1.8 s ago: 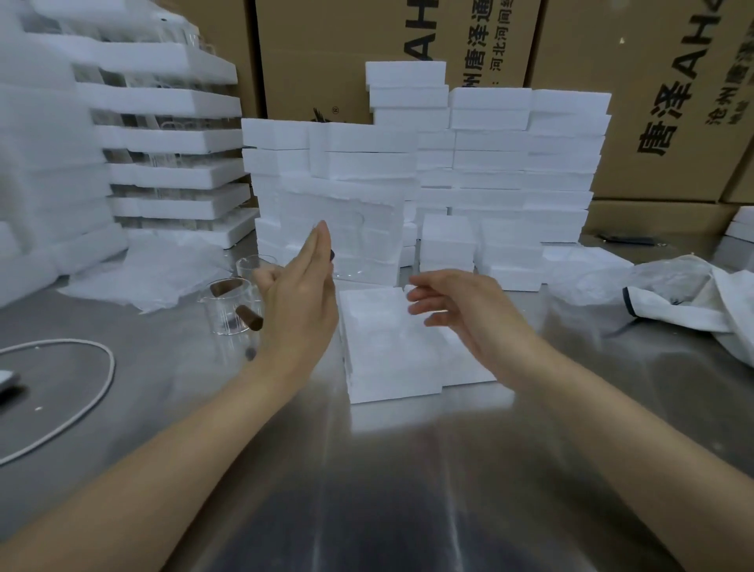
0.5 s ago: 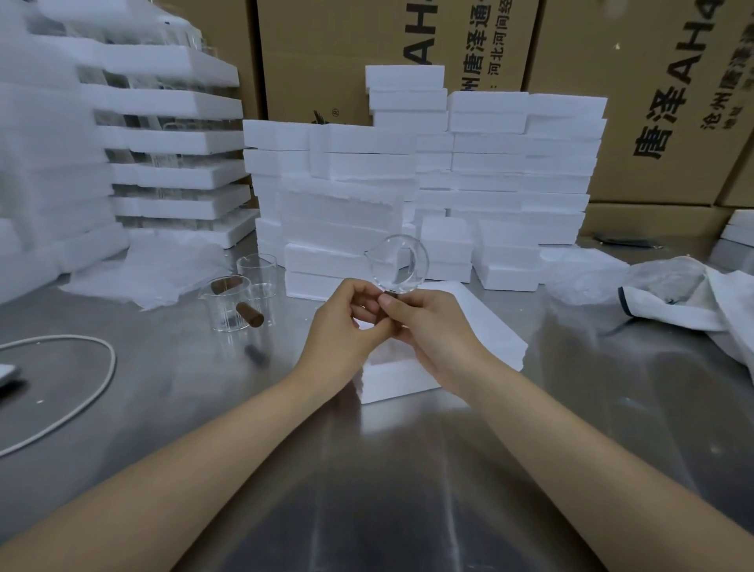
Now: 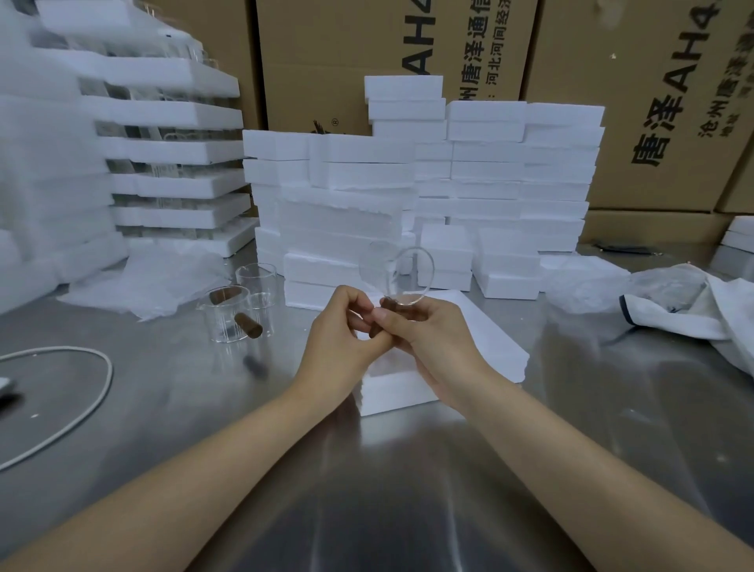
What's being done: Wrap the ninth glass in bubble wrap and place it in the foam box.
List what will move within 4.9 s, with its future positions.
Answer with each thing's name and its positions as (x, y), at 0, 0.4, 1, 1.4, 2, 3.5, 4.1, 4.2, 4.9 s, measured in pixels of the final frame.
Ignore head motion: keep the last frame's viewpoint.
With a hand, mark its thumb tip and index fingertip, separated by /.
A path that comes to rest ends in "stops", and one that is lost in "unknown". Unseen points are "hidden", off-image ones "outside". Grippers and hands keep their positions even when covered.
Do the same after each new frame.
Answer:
clear glass cup with wooden handle: (398, 275) (403, 271) (396, 265) (399, 268) (405, 273) (405, 276) (396, 285) (397, 285) (397, 295)
left hand: (395, 325)/(375, 309) (391, 324)/(374, 325) (400, 327)/(377, 329) (389, 316)/(366, 324) (382, 319)/(363, 322) (372, 302)/(382, 277) (360, 301)/(368, 290) (360, 302)/(368, 291) (384, 319)/(380, 268)
right hand: (375, 315)/(379, 309) (383, 312)/(391, 293) (387, 303)/(392, 284) (380, 289)/(381, 282) (391, 277)/(382, 286) (398, 286)/(418, 285) (392, 298)/(412, 290) (389, 300)/(409, 289) (378, 320)/(410, 269)

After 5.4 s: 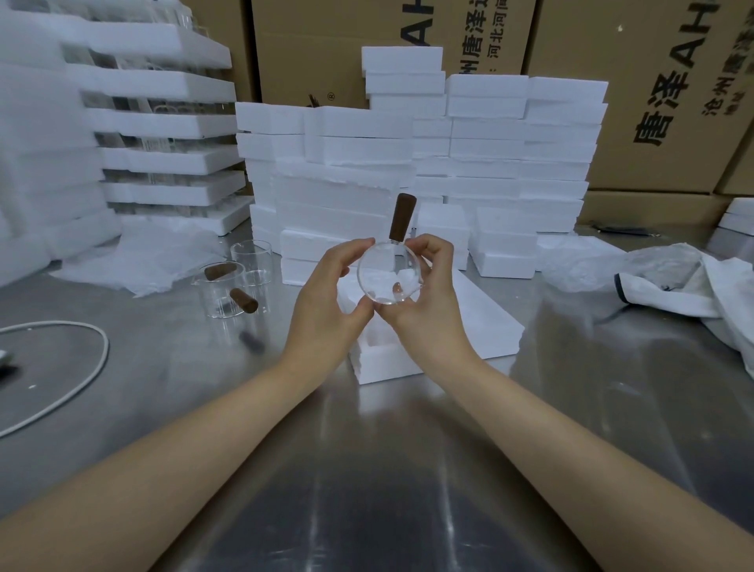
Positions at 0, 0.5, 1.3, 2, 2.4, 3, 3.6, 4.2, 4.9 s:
clear glass cup with wooden handle: (390, 272) (403, 244) (420, 251) (418, 252) (418, 250) (449, 227) (458, 236) (447, 238) (392, 245)
bubble wrap sheet: (144, 257) (144, 257) (144, 257) (145, 261) (131, 183) (315, 253) (303, 226) (324, 250) (268, 315)
left hand: (376, 294)/(373, 241) (371, 287)/(362, 230) (310, 246)/(330, 216) (162, 288)/(159, 287) (135, 194)/(144, 203) (340, 275)/(324, 287) (305, 235)/(314, 224) (219, 222)/(233, 208) (393, 307)/(355, 307)
right hand: (369, 297)/(405, 249) (422, 233)/(392, 253) (438, 235)/(398, 254) (435, 233)/(394, 254) (436, 234)/(398, 253) (479, 221)/(444, 248) (495, 218)/(462, 258) (481, 220)/(457, 262) (411, 232)/(388, 271)

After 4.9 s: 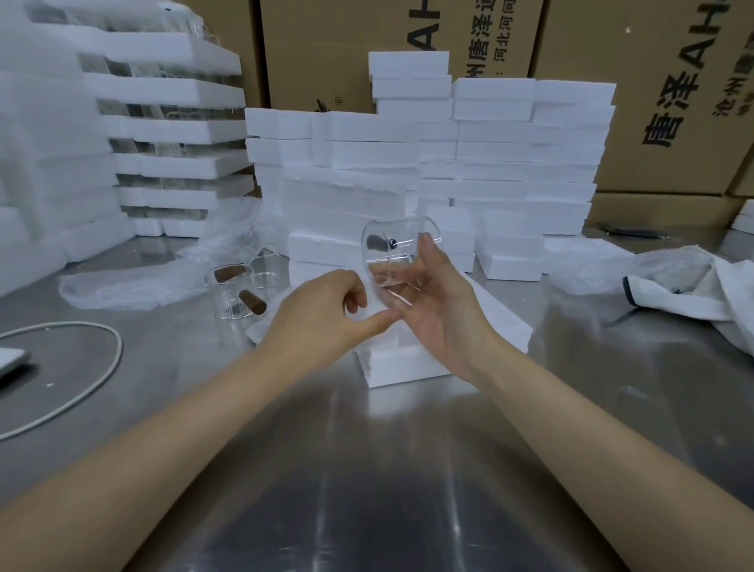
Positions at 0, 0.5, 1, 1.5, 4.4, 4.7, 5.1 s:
clear glass cup with wooden handle: (398, 248) (443, 251) (412, 245) (411, 253) (366, 240) (366, 253) (339, 245)
bubble wrap sheet: (277, 316) (343, 296) (341, 300) (343, 274) (398, 263) (407, 267) (384, 258)
left hand: (399, 309)/(362, 309) (336, 261)/(355, 269) (349, 270)/(350, 287) (338, 247)/(339, 252) (384, 252)/(366, 235) (414, 298)/(399, 282) (338, 270)/(352, 252)
right hand: (417, 235)/(395, 273) (467, 219)/(439, 261) (417, 227)/(400, 263) (445, 220)/(419, 280) (389, 263)/(377, 252) (394, 275)/(375, 255) (359, 293)/(349, 284)

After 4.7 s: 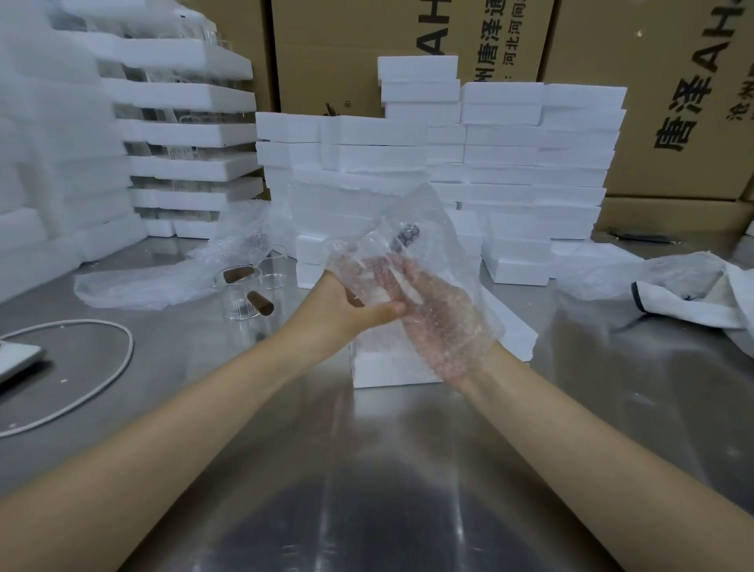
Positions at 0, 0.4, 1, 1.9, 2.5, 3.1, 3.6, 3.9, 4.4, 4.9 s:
clear glass cup with wooden handle: (372, 256) (345, 248) (357, 264) (354, 300) (391, 265) (376, 274) (385, 276) (384, 281) (388, 292) (392, 294)
bubble wrap sheet: (412, 271) (390, 262) (350, 323) (342, 315) (368, 237) (369, 258) (384, 270) (385, 277) (389, 289) (393, 291)
left hand: (420, 301)/(404, 285) (344, 273)/(359, 255) (357, 293)/(363, 313) (338, 221)/(374, 227) (364, 249)/(366, 247) (359, 234)/(374, 268) (394, 274)/(366, 241) (401, 283)/(394, 239) (408, 291)/(391, 296) (396, 292)/(384, 280)
right hand: (400, 278)/(382, 258) (365, 296)/(355, 286) (416, 231)/(369, 256) (374, 268)/(376, 281) (409, 260)/(402, 254) (377, 282)/(388, 264) (373, 304)/(375, 265) (367, 323)/(371, 268) (366, 341)/(372, 278) (373, 337)/(380, 277)

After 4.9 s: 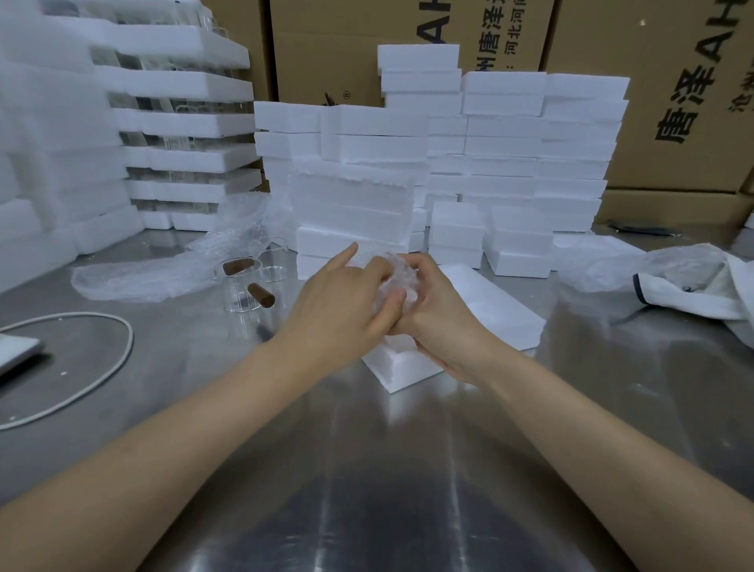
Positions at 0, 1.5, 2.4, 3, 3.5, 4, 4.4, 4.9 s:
clear glass cup with wooden handle: (395, 285) (391, 283) (389, 277) (368, 291) (367, 277) (383, 263) (368, 276) (366, 280)
bubble wrap sheet: (396, 282) (388, 274) (391, 270) (371, 282) (374, 274) (388, 262) (376, 274) (369, 284)
left hand: (400, 282)/(387, 271) (386, 270)/(372, 289) (383, 259)/(348, 210) (339, 265)/(340, 242) (351, 255)/(369, 268) (366, 261)/(378, 263) (344, 272)/(348, 298) (337, 250)/(345, 216)
right hand: (375, 328)/(383, 268) (411, 271)/(384, 260) (409, 281)/(400, 284) (368, 288)/(359, 268) (365, 292)/(373, 265) (382, 280)/(384, 256) (360, 308)/(377, 266) (366, 278)/(383, 263)

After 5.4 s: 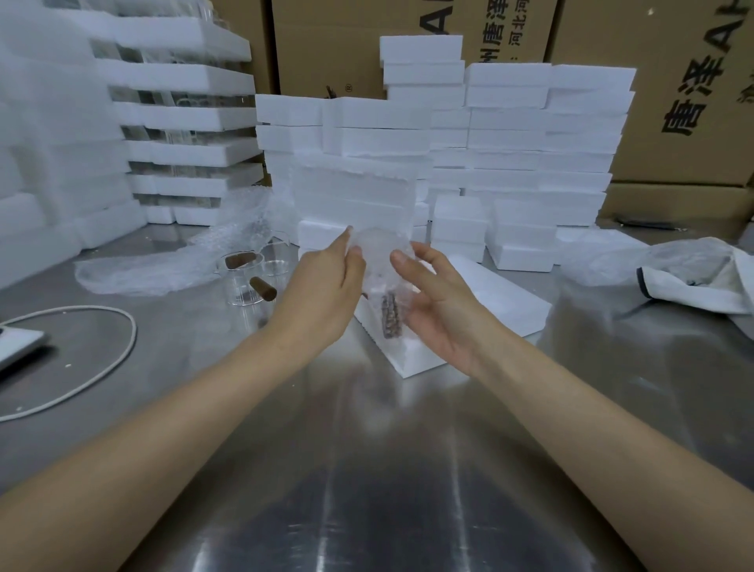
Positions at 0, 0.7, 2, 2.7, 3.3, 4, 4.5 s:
clear glass cup with wooden handle: (382, 264) (378, 264) (382, 251) (373, 262) (393, 253) (424, 296) (432, 307)
bubble wrap sheet: (383, 272) (378, 264) (382, 251) (371, 257) (392, 248) (420, 294) (429, 306)
left hand: (352, 238)/(358, 238) (354, 234)/(348, 245) (365, 230)/(320, 177) (355, 234)/(353, 258) (388, 250)/(373, 224) (397, 332)/(380, 295) (418, 329)/(385, 304)
right hand: (387, 253)/(395, 239) (379, 273)/(397, 255) (391, 257)/(411, 235) (366, 291)/(396, 265) (395, 256)/(413, 258) (437, 276)/(464, 289) (459, 294)/(478, 295)

